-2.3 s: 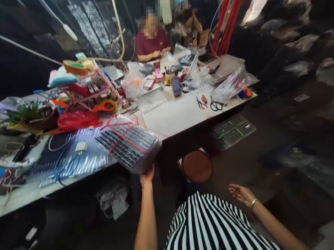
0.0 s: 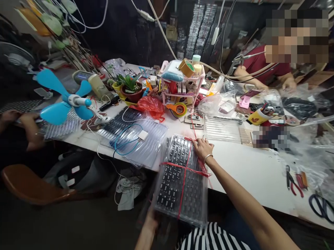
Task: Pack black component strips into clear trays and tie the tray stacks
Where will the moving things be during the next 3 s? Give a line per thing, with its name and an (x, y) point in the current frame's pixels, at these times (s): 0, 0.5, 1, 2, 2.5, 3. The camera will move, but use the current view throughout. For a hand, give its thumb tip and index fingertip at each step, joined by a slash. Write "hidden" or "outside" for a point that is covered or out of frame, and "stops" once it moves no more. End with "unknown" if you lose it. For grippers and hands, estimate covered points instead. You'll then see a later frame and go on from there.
stack of clear trays with black components: (182, 179) (182, 182) (181, 176) (198, 168) (206, 164) (186, 174)
red tie ribbon: (186, 169) (186, 172) (185, 163) hidden hidden (231, 167)
left hand: (159, 197)/(163, 197) (149, 192)/(155, 186) (145, 191)/(147, 187) unknown
right hand: (193, 140)/(195, 142) (210, 152)/(207, 148) (204, 142)/(203, 139) unknown

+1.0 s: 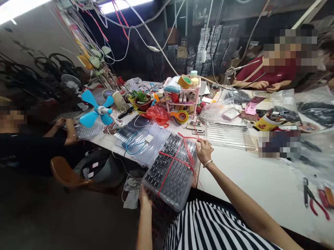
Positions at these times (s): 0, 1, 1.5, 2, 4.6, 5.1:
stack of clear trays with black components: (172, 171) (187, 165) (195, 161) (177, 169) (176, 161) (174, 166)
red tie ribbon: (177, 160) hidden hidden (195, 154) (207, 190) (207, 190)

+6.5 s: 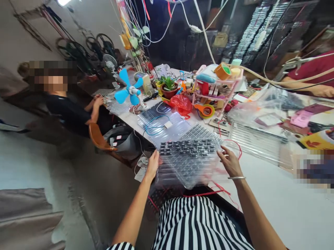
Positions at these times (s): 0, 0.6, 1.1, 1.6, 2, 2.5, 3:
clear ribbed tray with black strips: (188, 162) (192, 161) (192, 161) (193, 162) (191, 165) (186, 162) (195, 164)
empty clear ribbed tray: (188, 160) (192, 159) (193, 159) (195, 159) (201, 144) (220, 138) (194, 154)
left hand: (159, 151)/(159, 149) (160, 152)/(162, 152) (162, 152)/(162, 152) (163, 151)/(163, 152) (164, 146)/(162, 149) (164, 142)/(163, 144) (163, 152)/(161, 153)
right hand: (218, 151)/(220, 146) (222, 147)/(225, 141) (228, 149)/(231, 143) (230, 149)/(230, 142) (233, 150)/(231, 144) (243, 152)/(241, 148) (227, 149)/(226, 143)

